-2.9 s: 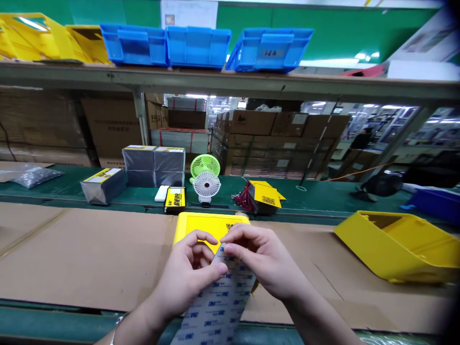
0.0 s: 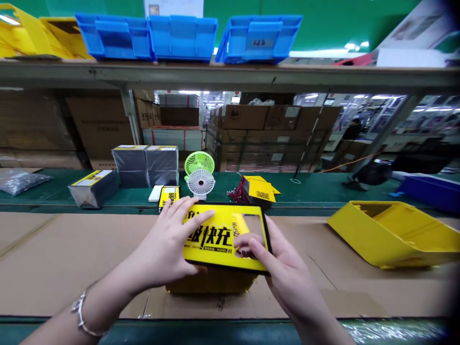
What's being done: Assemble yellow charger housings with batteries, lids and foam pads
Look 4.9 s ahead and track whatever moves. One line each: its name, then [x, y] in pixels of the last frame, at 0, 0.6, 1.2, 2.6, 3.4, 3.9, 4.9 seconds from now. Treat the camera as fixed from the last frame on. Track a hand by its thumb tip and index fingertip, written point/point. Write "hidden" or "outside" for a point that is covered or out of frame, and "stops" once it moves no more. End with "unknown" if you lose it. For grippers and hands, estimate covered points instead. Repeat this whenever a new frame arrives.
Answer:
yellow and black label plate: [223, 237] [213, 232] [214, 233] [208, 231] [208, 213] hidden hidden
yellow charger housing: [214, 275] [213, 260] [214, 259] [208, 256] [213, 256] [290, 243] [393, 229]
left hand: [206, 271]/[211, 213] [209, 260]/[208, 222] [211, 262]/[210, 222] [212, 248]/[210, 216] [175, 264]/[163, 237] [220, 256]/[229, 254] [206, 257]/[211, 256]
right hand: [254, 239]/[255, 212] [249, 251]/[244, 233] [248, 251]/[243, 235] [211, 245]/[206, 219] [256, 258]/[252, 243] [269, 276]/[262, 260] [338, 214]/[349, 209]

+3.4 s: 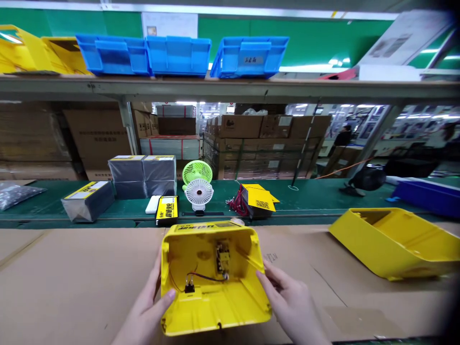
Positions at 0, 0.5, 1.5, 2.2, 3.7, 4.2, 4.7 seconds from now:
yellow charger housing: [213, 278] [293, 260] [398, 242] [385, 245] stops
yellow QR code panel with wire: [259, 199] [259, 199] [259, 199] [258, 192] [188, 282] [181, 273] [177, 269]
left hand: [173, 287]/[159, 254] [220, 275]/[230, 271] [206, 275]/[211, 274] [204, 274]/[210, 273] [177, 257]/[197, 256] [170, 255]/[185, 253] [170, 255]/[176, 255]
right hand: [259, 276]/[254, 258] [274, 296]/[265, 278] [338, 223]/[349, 218] [260, 207]/[255, 199] [216, 282]/[199, 276] unknown

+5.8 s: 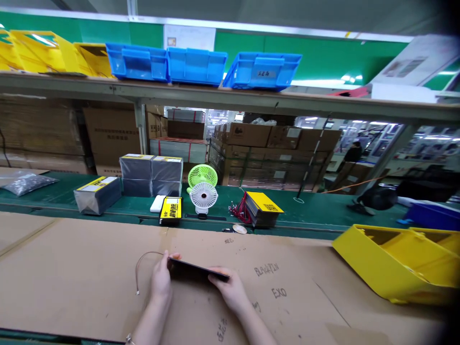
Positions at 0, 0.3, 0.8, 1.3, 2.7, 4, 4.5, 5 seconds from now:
yellow QR code panel with wire: [198, 271] [198, 268] [198, 270] [199, 270] [212, 256] [208, 257] stops
left hand: [168, 249]/[178, 254] [168, 250]/[178, 255] [167, 250]/[178, 258] [168, 250]/[178, 257] [185, 237]/[180, 228] [182, 240]/[185, 236] [178, 243]/[182, 244] [179, 243]/[182, 244]
right hand: [209, 274]/[206, 271] [209, 274]/[207, 272] [208, 276]/[207, 274] [209, 275]/[208, 273] [220, 264]/[219, 261] [217, 265]/[215, 265] stops

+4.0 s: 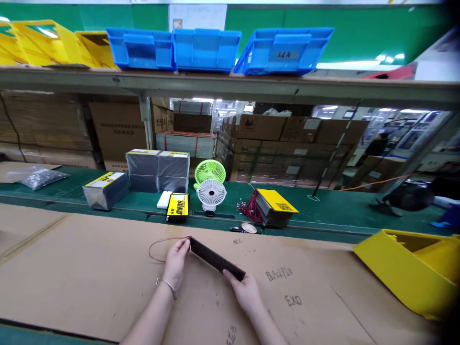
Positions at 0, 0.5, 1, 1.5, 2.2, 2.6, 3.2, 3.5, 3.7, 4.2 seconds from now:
left hand: [189, 241]/[192, 236] [185, 243]/[189, 245] stops

